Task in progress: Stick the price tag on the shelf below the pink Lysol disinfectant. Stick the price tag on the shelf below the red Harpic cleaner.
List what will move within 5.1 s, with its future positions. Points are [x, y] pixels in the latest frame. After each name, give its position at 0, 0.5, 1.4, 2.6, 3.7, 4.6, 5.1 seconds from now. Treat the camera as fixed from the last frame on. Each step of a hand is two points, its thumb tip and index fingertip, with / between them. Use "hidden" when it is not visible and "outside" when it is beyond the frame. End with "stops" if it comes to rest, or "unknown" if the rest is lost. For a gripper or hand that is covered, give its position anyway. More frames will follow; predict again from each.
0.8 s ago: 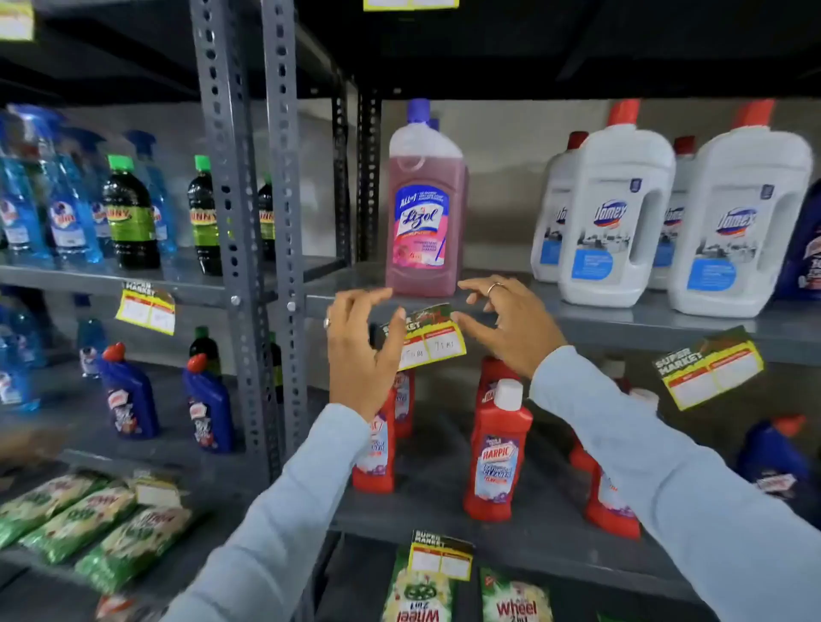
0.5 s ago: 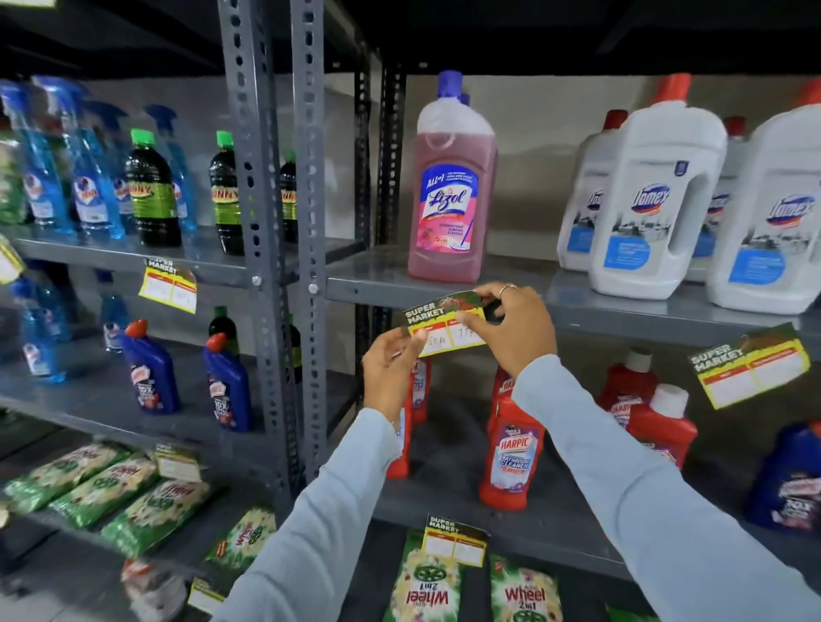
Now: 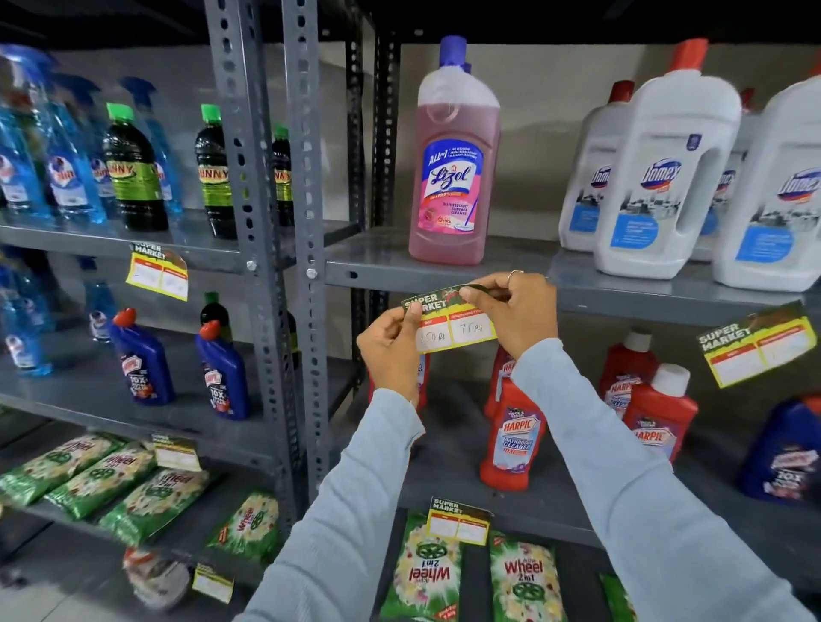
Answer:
yellow price tag marked 150/75: [450, 321] [446, 327] [448, 305] stops
yellow price tag marked 200/150: [757, 344] [757, 344] [757, 344] [757, 344] [740, 398] [735, 338] [732, 337]
left hand: [419, 307]/[426, 312] [420, 305]/[417, 301] [418, 277]/[415, 279] [511, 312]/[509, 290] [727, 377]/[716, 369] [724, 309]/[702, 298] [727, 305]/[701, 296]
right hand: [466, 291]/[469, 284] [477, 307]/[481, 306] [476, 284]/[484, 283] [656, 297]/[665, 286] [791, 377]/[796, 372] [812, 314]/[804, 310] [809, 309]/[808, 309]

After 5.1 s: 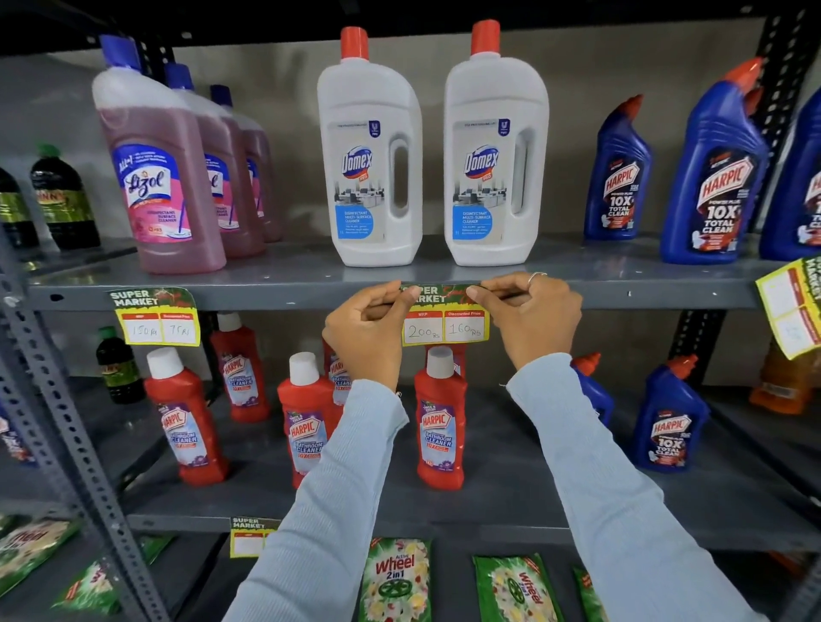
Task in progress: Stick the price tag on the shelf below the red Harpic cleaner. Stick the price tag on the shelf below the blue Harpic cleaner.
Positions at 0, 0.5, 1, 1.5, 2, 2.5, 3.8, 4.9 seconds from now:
yellow price tag marked 120/100: [795, 307] [795, 307] outside outside outside [814, 366] outside [817, 312]
left hand: [408, 287]/[392, 280] [425, 288]/[379, 289] [652, 282]/[643, 280] outside/[819, 265] outside [770, 339]/[771, 334] [784, 288]/[769, 294] [757, 310]/[761, 292]
right hand: [477, 282]/[486, 282] [503, 286]/[516, 285] outside outside outside outside/[818, 351] outside [819, 355]/[820, 313]

